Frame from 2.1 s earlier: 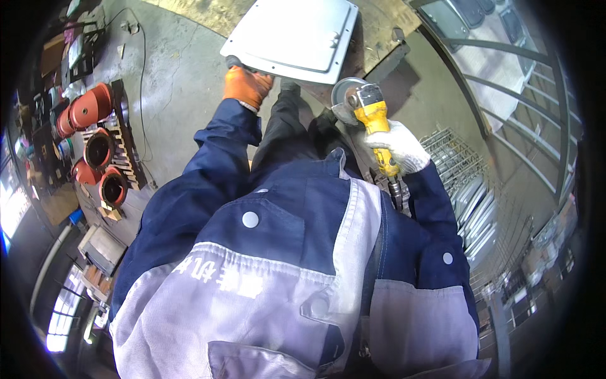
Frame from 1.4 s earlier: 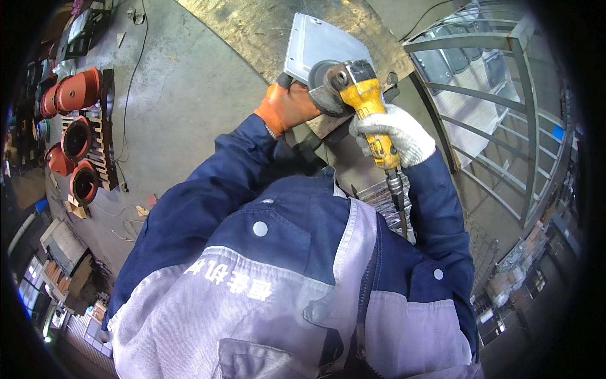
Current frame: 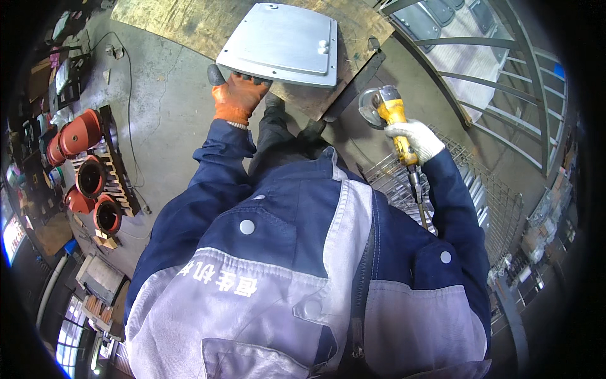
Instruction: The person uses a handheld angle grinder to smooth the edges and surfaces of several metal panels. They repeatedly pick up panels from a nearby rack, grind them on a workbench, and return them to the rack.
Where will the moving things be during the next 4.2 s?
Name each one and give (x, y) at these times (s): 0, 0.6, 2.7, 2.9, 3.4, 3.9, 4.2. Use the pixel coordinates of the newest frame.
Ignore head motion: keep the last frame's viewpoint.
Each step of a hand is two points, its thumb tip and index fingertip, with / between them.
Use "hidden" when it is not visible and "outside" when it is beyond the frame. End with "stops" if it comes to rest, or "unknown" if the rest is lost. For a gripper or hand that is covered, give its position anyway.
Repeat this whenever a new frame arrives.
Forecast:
yellow angle grinder: (392, 114) (371, 127) (318, 292) (328, 284) (352, 258) (348, 254) (320, 287)
gray metal panel: (282, 44) (257, 39) outside stops
left hand: (215, 66)/(246, 54) (191, 42)/(208, 43) (361, 136)/(363, 133) (356, 132)/(353, 129) (255, 94)/(250, 101) (257, 106)/(252, 100) (257, 117)/(263, 105)
right hand: (388, 130)/(389, 131) (362, 146)/(365, 144) (321, 292)/(325, 275) (335, 283)/(337, 266) (353, 259)/(348, 243) (346, 251)/(339, 235) (330, 282)/(330, 263)

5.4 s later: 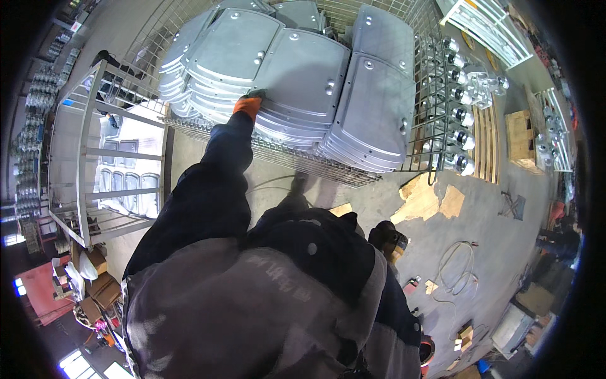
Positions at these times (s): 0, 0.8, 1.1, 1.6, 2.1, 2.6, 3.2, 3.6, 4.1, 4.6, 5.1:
yellow angle grinder: (393, 248) (397, 234) (380, 201) (216, 235) (175, 257) (177, 271) (196, 300) (198, 302) (198, 298) (195, 290) (189, 276)
gray metal panel: (301, 76) (298, 72) (206, 176) (196, 288) (218, 282) (226, 278) (232, 276) stops
left hand: (263, 100)/(255, 103) (277, 90)/(278, 83) (172, 218)/(176, 207) (185, 308)/(187, 303) (207, 311)/(209, 307) (221, 315)/(222, 312) (223, 308)/(225, 305) stops
right hand: (403, 238)/(392, 231) (399, 226)/(387, 218) (373, 219)/(368, 213) (227, 250)/(227, 243) (182, 265)/(186, 261) (181, 274)/(183, 270) (199, 303)/(201, 298) (201, 304)/(203, 298) (201, 300)/(203, 295) (199, 292)/(200, 287) (193, 279)/(196, 275)

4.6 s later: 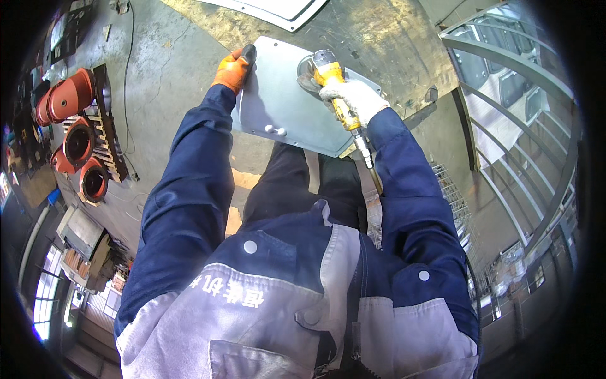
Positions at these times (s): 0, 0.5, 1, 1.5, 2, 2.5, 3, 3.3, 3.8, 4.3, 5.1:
yellow angle grinder: (331, 80) (361, 97) (386, 113) (385, 92) (328, 51) (332, 60) (368, 85) (385, 101) (404, 116) (420, 142) (427, 149)
gray metal panel: (295, 99) (296, 99) (301, 100) (305, 99) (304, 100) (303, 100) (306, 100) (305, 99) (306, 101) (303, 102) (311, 100)
left hand: (250, 53)/(251, 50) (246, 52)/(247, 52) (246, 49)/(248, 53) (251, 46)/(251, 49) (257, 44)/(260, 48) (252, 43)/(256, 48) (252, 44)/(253, 46) (248, 45)/(251, 46) (243, 46)/(247, 51) (233, 43)/(238, 59) (243, 46)/(247, 51)
right hand: (321, 94)/(327, 97) (351, 109)/(351, 112) (378, 120)/(377, 122) (377, 106)/(377, 111) (319, 69)/(322, 73) (325, 76)/(328, 81) (360, 98)/(358, 102) (377, 111)/(375, 114) (398, 123)/(393, 125) (413, 150)/(408, 151) (424, 163)/(412, 161)

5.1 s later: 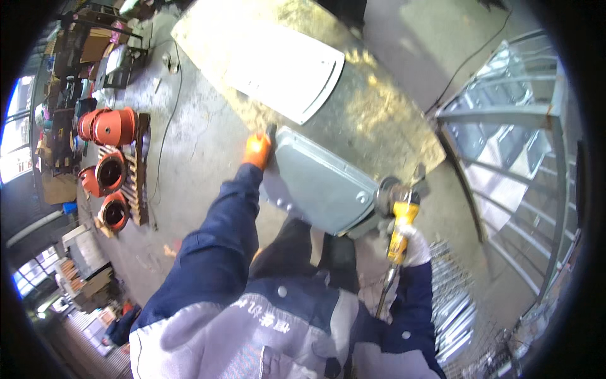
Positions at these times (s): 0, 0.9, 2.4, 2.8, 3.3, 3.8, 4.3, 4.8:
yellow angle grinder: (404, 214) (340, 157) (364, 182) (376, 191) (395, 207) (400, 213) (393, 197) (382, 177)
gray metal panel: (315, 182) (316, 182) (313, 180) (315, 181) (316, 183) (310, 185) (301, 163) (306, 161)
left hand: (265, 132)/(268, 136) (280, 130)/(284, 138) (280, 126)/(283, 133) (276, 126)/(279, 132) (271, 123)/(269, 135) (273, 137)/(266, 147) (236, 142)/(243, 149) (241, 156)/(251, 159)
right hand: (401, 226)/(392, 227) (333, 172)/(337, 175) (357, 191)/(356, 196) (370, 199)/(368, 201) (388, 214)/(385, 218) (393, 219)/(391, 221) (386, 203)/(383, 204) (376, 184)/(373, 184)

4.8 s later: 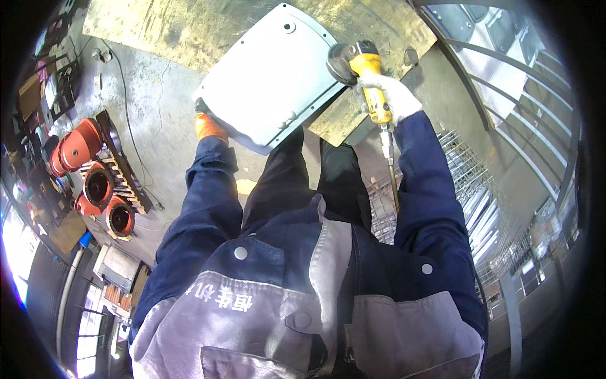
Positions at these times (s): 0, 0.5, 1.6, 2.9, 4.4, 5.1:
yellow angle grinder: (367, 71) (319, 22) (379, 109) (288, 133) (307, 159) (339, 119)
gray metal panel: (273, 78) (274, 77) (273, 84) (279, 97) (259, 69) (258, 71)
left hand: (198, 102)/(213, 100) (203, 99)/(218, 98) (199, 97)/(218, 99) (182, 85)/(237, 78) (173, 72)/(183, 75) (174, 75)/(184, 77)
right hand: (362, 81)/(358, 81) (312, 30)/(315, 33) (375, 122)/(372, 124) (289, 160)/(300, 156) (307, 189)/(315, 171) (334, 144)/(334, 135)

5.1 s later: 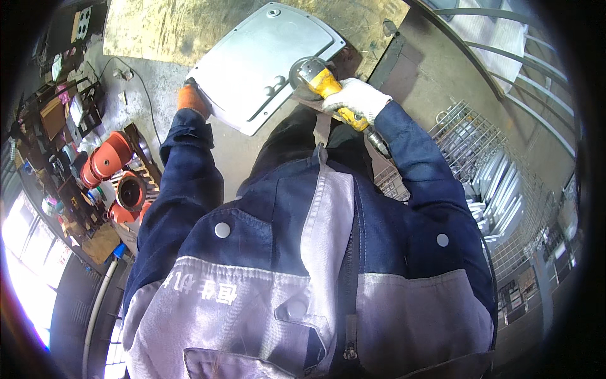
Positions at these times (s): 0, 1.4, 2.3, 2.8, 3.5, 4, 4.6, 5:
yellow angle grinder: (327, 86) (339, 94) (370, 108) (346, 45) (284, 19) (315, 31) (351, 72) (373, 91)
gray metal panel: (263, 66) (271, 61) (270, 68) (277, 82) (281, 81) (282, 81) (278, 83) (281, 75)
left hand: (191, 78)/(200, 80) (202, 80)/(212, 83) (199, 85)/(214, 83) (217, 107)/(230, 105) (222, 105)/(234, 104) (222, 108)/(234, 106) (217, 109)/(231, 106) (239, 116)/(243, 114)
right hand: (325, 107)/(326, 102) (336, 107)/(332, 109) (364, 124)/(363, 123) (345, 57)/(347, 61) (284, 31)/(292, 33) (316, 42)/(322, 44) (350, 83)/(352, 88) (373, 103)/(370, 106)

